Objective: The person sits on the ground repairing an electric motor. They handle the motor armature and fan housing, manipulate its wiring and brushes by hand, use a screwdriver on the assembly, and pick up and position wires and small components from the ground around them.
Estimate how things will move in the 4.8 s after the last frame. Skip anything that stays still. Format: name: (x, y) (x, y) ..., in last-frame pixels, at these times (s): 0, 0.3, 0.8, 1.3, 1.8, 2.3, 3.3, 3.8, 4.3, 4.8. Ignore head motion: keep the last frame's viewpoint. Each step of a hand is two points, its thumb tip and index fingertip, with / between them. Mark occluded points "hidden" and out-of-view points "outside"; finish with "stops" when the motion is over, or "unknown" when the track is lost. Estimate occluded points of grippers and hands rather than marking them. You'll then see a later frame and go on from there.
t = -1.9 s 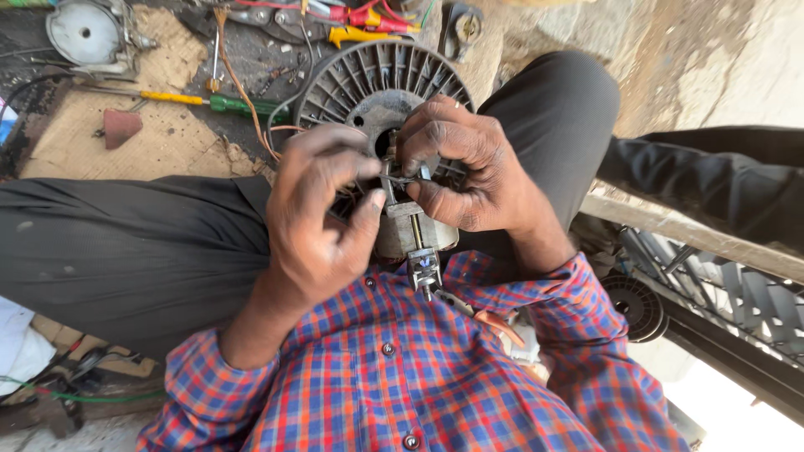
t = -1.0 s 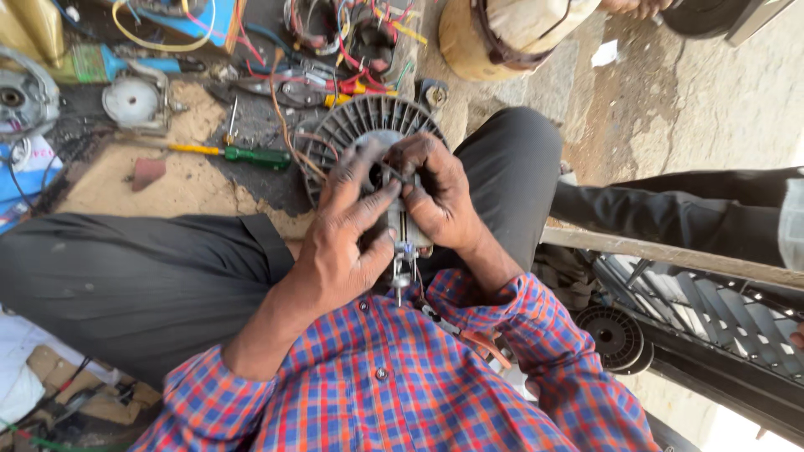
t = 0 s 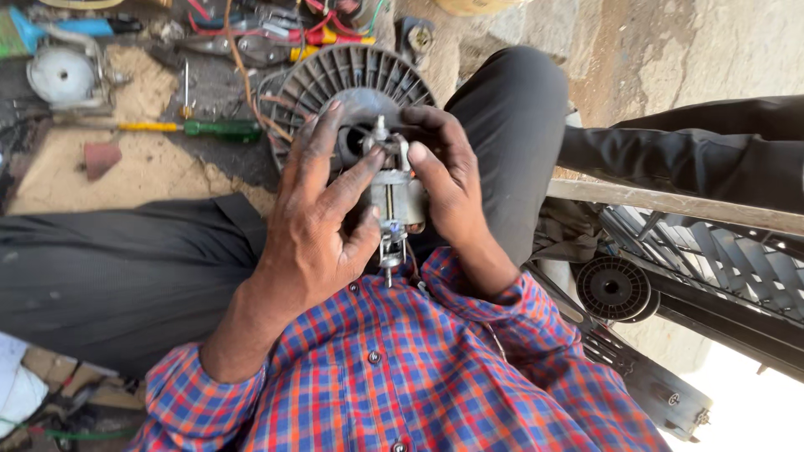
electric motor with copper windings and lead wires: (393, 198) (392, 192) (392, 193) (400, 189) (374, 142) (384, 157) (398, 159) (392, 167) (334, 153) (350, 152)
left hand: (374, 211)/(380, 155) (373, 203)/(379, 151) (372, 206)/(358, 162) (405, 221)/(342, 164) (412, 203)/(306, 117) (347, 217)/(277, 124) (414, 250)/(332, 138) (405, 237)/(351, 140) (342, 212)/(311, 117) (331, 183)/(333, 111)
right hand: (407, 154)/(409, 115) (390, 195)/(402, 131) (403, 188)/(408, 129) (435, 191)/(422, 123) (383, 178)/(416, 70) (401, 186)/(399, 93) (407, 197)/(415, 88) (385, 178)/(410, 106) (378, 237)/(386, 165) (411, 216)/(417, 188)

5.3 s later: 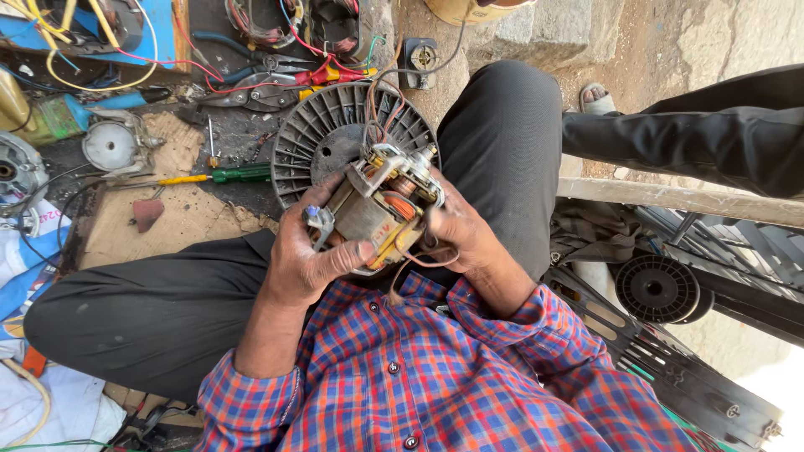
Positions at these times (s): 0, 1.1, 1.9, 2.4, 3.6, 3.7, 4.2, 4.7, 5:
electric motor with copper windings and lead wires: (377, 208) (357, 197) (351, 174) (344, 172) (373, 166) (386, 143) (346, 157) stops
left hand: (363, 249)/(357, 174) (373, 242)/(331, 152) (366, 186)/(383, 174) (380, 189)/(378, 152) (410, 192)/(329, 100) (422, 169)/(364, 86) (272, 62)/(313, 70) outside outside
right hand: (436, 219)/(388, 160) (423, 232)/(397, 171) (427, 245)/(405, 243) (459, 156)/(455, 144) (416, 142)/(414, 115) (414, 141)/(411, 112) (419, 140)/(424, 107) (425, 141)/(437, 109) (511, 162)/(504, 105)

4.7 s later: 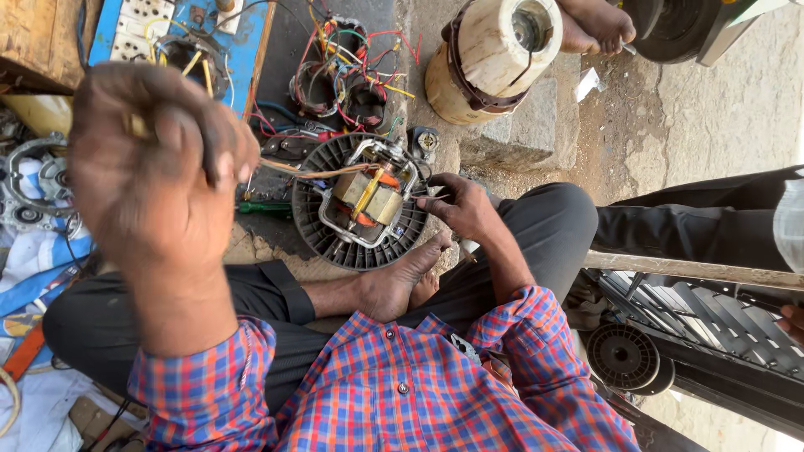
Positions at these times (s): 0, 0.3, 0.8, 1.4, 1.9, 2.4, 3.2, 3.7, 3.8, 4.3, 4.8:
green and black test cable with orange plug: (111, 427) (111, 427) (111, 427) (111, 427) (80, 445) (84, 424) (135, 401) (184, 400) (184, 397) hidden hidden
left hand: (173, 130)/(183, 111) (145, 179)/(89, 88) (189, 200)/(179, 190) (162, 174)/(135, 166) (115, 219)/(97, 215) outside (363, 344)/(359, 319) (372, 313)/(368, 298) (372, 315)/(368, 299) (362, 328)/(370, 305) (362, 290)/(366, 260)
right hand: (422, 203)/(432, 182) (492, 219)/(487, 178) (511, 221)/(516, 191) (458, 240)/(452, 221) (468, 226)/(474, 208) (437, 253)/(441, 236) (405, 310)/(402, 290) (381, 319)/(379, 296) (383, 316)/(377, 294) (400, 327)/(382, 294) (384, 287)/(383, 277)

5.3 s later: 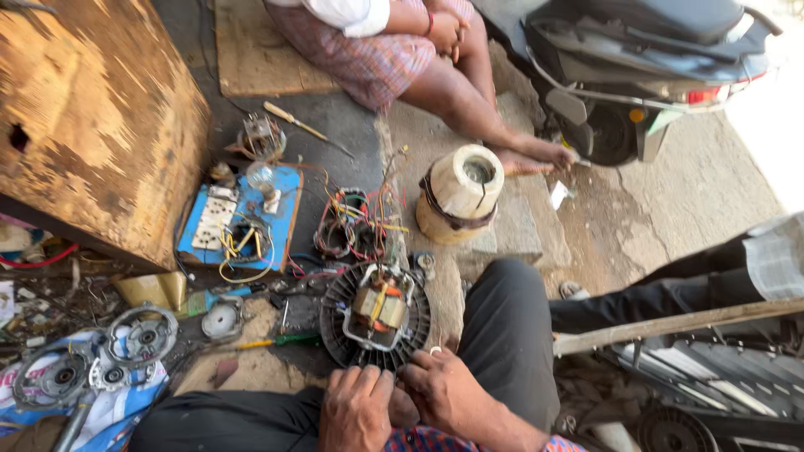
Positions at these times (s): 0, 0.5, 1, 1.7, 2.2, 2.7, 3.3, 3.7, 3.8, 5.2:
green and black test cable with orange plug: hidden hidden hidden outside outside outside outside outside outside (400, 444)
left hand: (385, 392)/(387, 381) (389, 398)/(375, 351) (71, 355)/(85, 327) (183, 337)/(187, 321) (196, 339)/(199, 323) (43, 396)/(124, 324) (128, 350)/(140, 335) (223, 345)/(221, 345) (219, 350)/(216, 347) (348, 401)/(315, 375)
right hand: (408, 395)/(401, 382) (422, 395)/(412, 362) (695, 283)/(746, 254) (560, 344)/(497, 311) (571, 349)/(505, 313) (636, 304)/(563, 256) (609, 288)/(536, 269) (619, 291)/(544, 270) (619, 294)/(545, 271) (438, 388)/(432, 388)

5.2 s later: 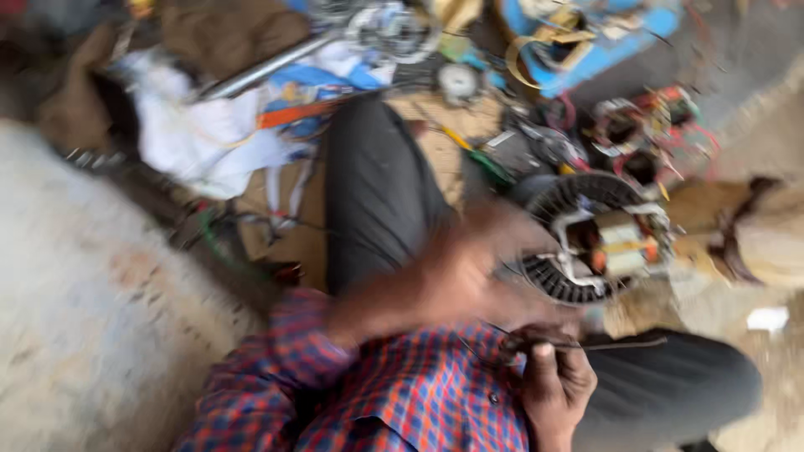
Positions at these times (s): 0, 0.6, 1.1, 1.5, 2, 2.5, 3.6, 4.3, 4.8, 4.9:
green and black test cable with orange plug: (484, 339) (309, 227) (279, 211) (254, 230) (361, 203) (367, 192) (452, 258) (485, 272) (456, 240) (447, 237)
left hand: (526, 297)/(527, 249) (163, 145)/(150, 139) (100, 109)/(78, 108) (200, 128)/(187, 109) (379, 91)/(373, 41) (239, 179)/(228, 169) (340, 224)/(334, 201) (411, 206)/(412, 180) (410, 98)/(407, 82) (409, 88)/(398, 68)
right hand: (538, 339)/(531, 331) (547, 334)/(533, 323) (539, 336)/(528, 324) (566, 357)/(551, 347) (560, 347)/(549, 337) (620, 396)/(606, 390) outside/(657, 438) outside outside outside/(584, 450)

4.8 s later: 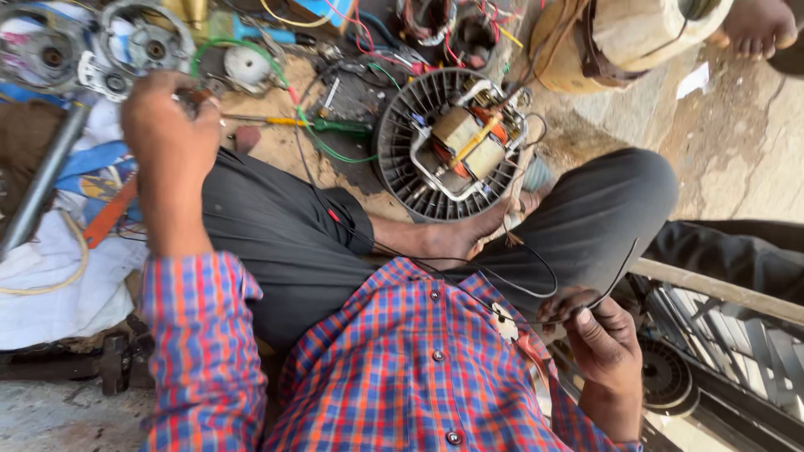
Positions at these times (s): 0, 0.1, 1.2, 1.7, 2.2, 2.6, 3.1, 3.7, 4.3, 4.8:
green and black test cable with orange plug: (334, 217) (333, 216) (349, 216) (352, 225) (344, 211) (322, 142) (293, 110) (392, 214) (413, 225) (376, 206)
left hand: (213, 104)/(195, 91) (212, 92)/(186, 80) (228, 73)/(197, 40) (209, 82)/(201, 64) (265, 72)/(278, 64) (253, 31)/(290, 62) (309, 47)/(331, 60) (498, 190)/(526, 199) (278, 74)/(313, 65) (196, 28)/(229, 27)
right hand: (582, 315)/(568, 314) (579, 310)/(564, 312) (582, 279)/(564, 287) (582, 271)/(563, 283) (586, 259)/(564, 274) (577, 245)/(559, 257) (571, 237)/(556, 249) (584, 259)/(564, 273) (574, 259)/(556, 273) (577, 252)/(556, 267)

